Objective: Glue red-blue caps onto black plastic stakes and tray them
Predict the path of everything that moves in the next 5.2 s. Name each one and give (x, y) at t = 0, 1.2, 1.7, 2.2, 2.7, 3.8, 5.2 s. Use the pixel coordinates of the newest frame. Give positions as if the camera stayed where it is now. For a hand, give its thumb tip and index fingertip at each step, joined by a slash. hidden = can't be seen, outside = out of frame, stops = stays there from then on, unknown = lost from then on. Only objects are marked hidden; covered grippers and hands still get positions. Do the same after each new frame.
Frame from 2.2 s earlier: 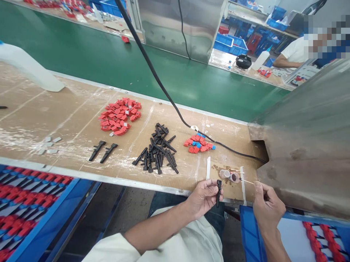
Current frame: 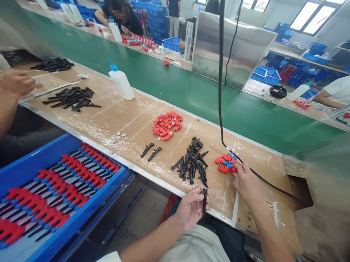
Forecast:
black plastic stake: (205, 202) (206, 203) (207, 202) (207, 204) (207, 202) (208, 202) (236, 214)
red cap with blue tip: (234, 169) (231, 184) (228, 186) (226, 190) (227, 191) (240, 207) (246, 213)
left hand: (204, 197)/(205, 194) (208, 198)/(206, 194) (209, 197)/(206, 193) (209, 198)/(206, 194) (208, 197)/(206, 194) (210, 197)/(207, 193) (241, 222)/(233, 212)
right hand: (236, 172)/(232, 170) (232, 186)/(229, 185) (228, 186)/(227, 184) (232, 189)/(224, 183) (230, 195)/(225, 191) (246, 210)/(234, 200) (250, 216)/(240, 210)

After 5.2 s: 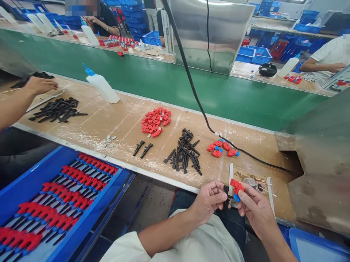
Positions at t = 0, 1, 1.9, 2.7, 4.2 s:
black plastic stake: (226, 191) (224, 194) (228, 193) (238, 213) outside
red cap with blue tip: (236, 189) (230, 191) (233, 198) (239, 222) outside
left hand: (230, 196)/(225, 191) (227, 197)/(219, 192) (231, 196)/(227, 195) (234, 227)/(234, 209) (257, 248)/(266, 239)
right hand: (239, 190)/(232, 188) (231, 192)/(228, 187) (232, 202)/(233, 183) (237, 222)/(231, 210) outside

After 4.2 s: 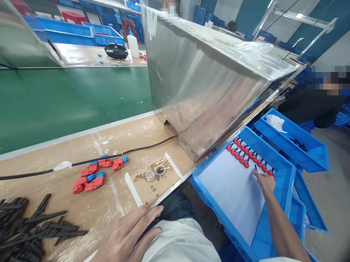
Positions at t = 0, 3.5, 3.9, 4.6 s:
black plastic stake: hidden outside (74, 218) (111, 195)
left hand: (153, 229)/(160, 209) outside (61, 228)/(96, 208) (102, 200)/(124, 191)
right hand: (255, 165)/(257, 171) (146, 200)/(145, 200) (159, 162)/(166, 157) (161, 158)/(164, 158)

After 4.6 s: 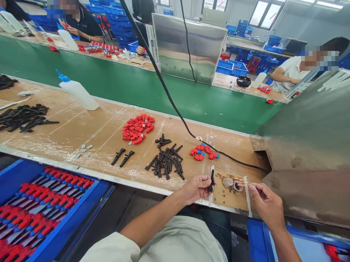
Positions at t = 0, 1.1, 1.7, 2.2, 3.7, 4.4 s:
black plastic stake: (212, 181) (227, 179) (234, 178) (234, 180) (226, 187) (223, 193)
thin wooden glue stick: (244, 183) (249, 186) (250, 192) (248, 193) (237, 206) (233, 208)
left hand: (212, 181)/(214, 185) (233, 180)/(227, 181) (241, 180)/(236, 180) (241, 182)/(237, 182) (233, 190)/(225, 190) (224, 195)/(225, 199)
right hand: (249, 186)/(247, 187) (253, 185)/(255, 196) (258, 188)/(259, 205) (255, 192)/(256, 207) (252, 222)/(241, 219) (241, 217)/(238, 221)

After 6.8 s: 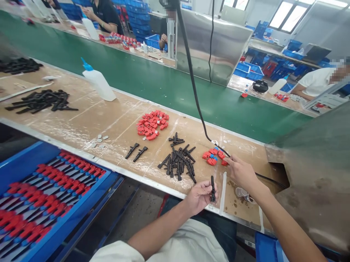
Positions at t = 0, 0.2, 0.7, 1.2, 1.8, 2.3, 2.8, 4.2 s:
black plastic stake: (213, 188) (213, 189) (214, 190) (214, 191) (214, 190) (213, 190) (213, 190) (228, 193)
red cap with blue tip: (212, 161) (212, 161) (212, 161) (212, 161) (212, 161) (211, 160) (212, 164) (253, 210)
left hand: (212, 187)/(213, 190) (212, 187)/(213, 191) (213, 188)/(214, 191) (213, 189)/(215, 192) (213, 188)/(215, 192) (212, 188)/(214, 191) (212, 188)/(214, 191) (231, 193)/(227, 193)
right hand: (231, 167)/(223, 162) (228, 166)/(223, 161) (231, 163)/(227, 160) (228, 165)/(227, 164) (223, 162)/(218, 162) (216, 162)/(208, 158) (214, 168)/(207, 162) (258, 216)/(246, 203)

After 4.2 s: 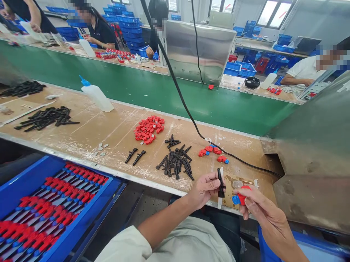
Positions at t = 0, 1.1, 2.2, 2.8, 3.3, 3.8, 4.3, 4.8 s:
red cap with blue tip: (242, 196) (258, 211) (235, 200) (231, 199) (229, 198) (227, 195) (227, 192) (226, 200)
left hand: (221, 182)/(221, 184) (218, 185)/(217, 188) (224, 186)/(219, 191) (224, 184)/(216, 188) (224, 185)/(217, 188) (225, 183)/(216, 186) (223, 181)/(218, 184) (221, 208)/(228, 192)
right hand: (248, 202)/(237, 191) (255, 216)/(249, 211) (236, 197)/(226, 192) (234, 196)/(226, 184) (231, 197)/(224, 183) (231, 199)/(227, 181) (230, 198)/(223, 182) (224, 205)/(227, 191)

